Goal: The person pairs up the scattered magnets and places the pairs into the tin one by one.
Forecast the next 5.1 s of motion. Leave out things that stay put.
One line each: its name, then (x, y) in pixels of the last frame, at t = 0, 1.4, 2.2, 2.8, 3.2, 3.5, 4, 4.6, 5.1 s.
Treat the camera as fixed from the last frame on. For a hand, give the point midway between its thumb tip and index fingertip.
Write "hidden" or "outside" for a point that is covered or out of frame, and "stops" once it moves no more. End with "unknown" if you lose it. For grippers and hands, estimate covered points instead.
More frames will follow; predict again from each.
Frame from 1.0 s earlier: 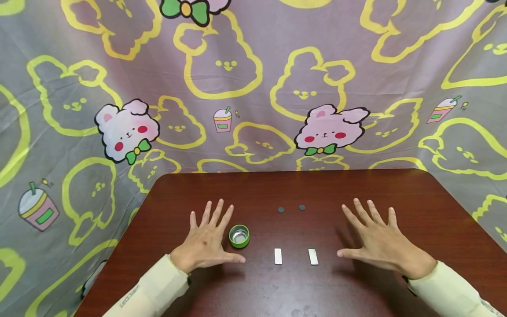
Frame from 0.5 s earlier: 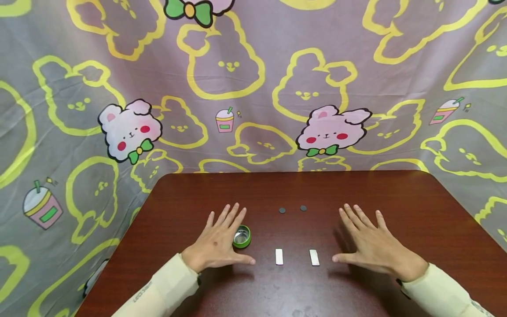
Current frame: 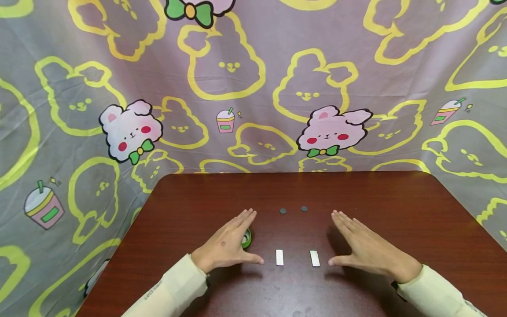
silver rectangular magnet: (280, 257) (280, 257) (280, 257) (280, 254) (287, 255) (290, 254) stops
silver rectangular magnet: (314, 258) (314, 258) (314, 258) (312, 256) (309, 255) (306, 254) (300, 253) stops
left hand: (259, 236) (276, 251) (282, 254) (282, 256) (289, 255) (292, 255) (295, 254) (288, 244) (268, 233)
right hand: (331, 238) (316, 247) (316, 254) (311, 257) (307, 256) (305, 255) (301, 254) stops

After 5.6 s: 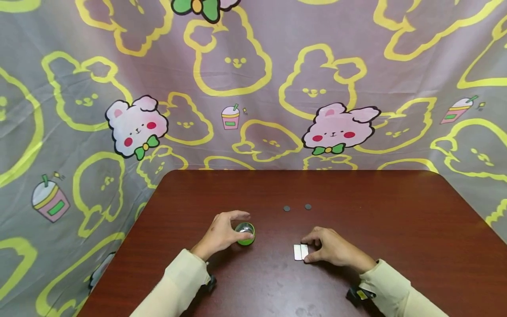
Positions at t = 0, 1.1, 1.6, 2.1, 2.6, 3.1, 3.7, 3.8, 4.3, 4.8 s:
silver rectangular magnet: (297, 252) (297, 253) (297, 245) (286, 235) (275, 230) (265, 227) (256, 227) (255, 227) (251, 229) (245, 228)
silver rectangular magnet: (304, 252) (304, 253) (304, 245) (293, 235) (282, 230) (272, 227) (262, 226) (261, 227) (257, 229) (251, 230)
left hand: (252, 226) (246, 234) stops
right hand: (303, 253) (302, 252) (301, 243) (291, 233) (280, 228) (271, 224) (260, 224) (259, 224) (256, 226) (251, 230)

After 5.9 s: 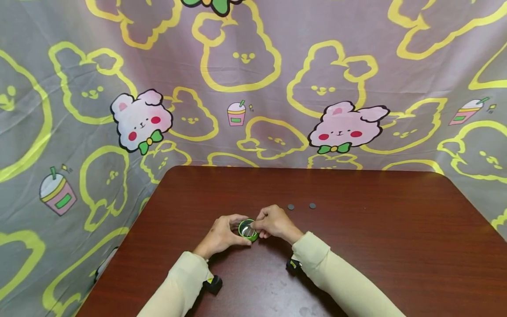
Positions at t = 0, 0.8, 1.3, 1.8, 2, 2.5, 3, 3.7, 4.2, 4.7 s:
dark round magnet: (312, 205) (312, 205) (312, 205) (312, 205) (312, 205) (312, 205) (312, 205) (312, 207) (306, 210) (303, 210)
left hand: (251, 232) (251, 233) (257, 221) (272, 210) (277, 208) (289, 207) (294, 207) (293, 206) (297, 208) (298, 208)
right hand: (254, 228) (254, 232) (266, 224) (285, 220) (294, 217) (311, 214) (315, 208) (312, 210) (306, 212) (304, 212)

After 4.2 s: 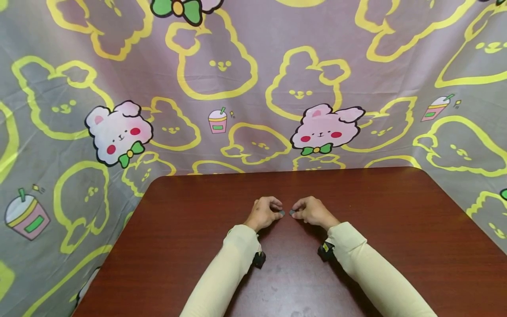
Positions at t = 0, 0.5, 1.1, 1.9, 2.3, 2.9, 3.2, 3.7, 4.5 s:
dark round magnet: (282, 213) (285, 213) (283, 213) (285, 214) (285, 214) (287, 214) (287, 215) (285, 215) (272, 220)
dark round magnet: (292, 212) (289, 212) (289, 212) (290, 212) (290, 211) (291, 211) (291, 212) (289, 213) (276, 217)
left hand: (283, 211) (284, 211) (269, 206) (244, 222) (239, 232) (239, 238) stops
right hand: (293, 214) (290, 214) (289, 213) (291, 215) (289, 213) (291, 212) (291, 213) (288, 213) (274, 217)

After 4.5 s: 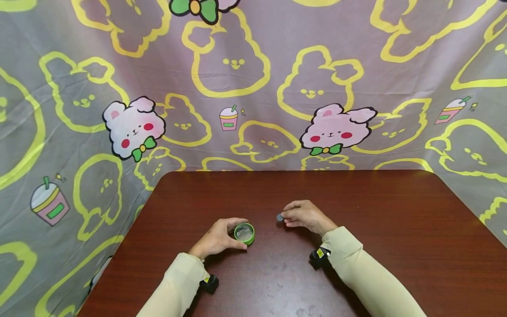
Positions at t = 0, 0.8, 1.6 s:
dark round magnet: (280, 217) (265, 226) (253, 230)
dark round magnet: (284, 215) (269, 223) (256, 226)
right hand: (282, 215) (267, 223) (255, 227)

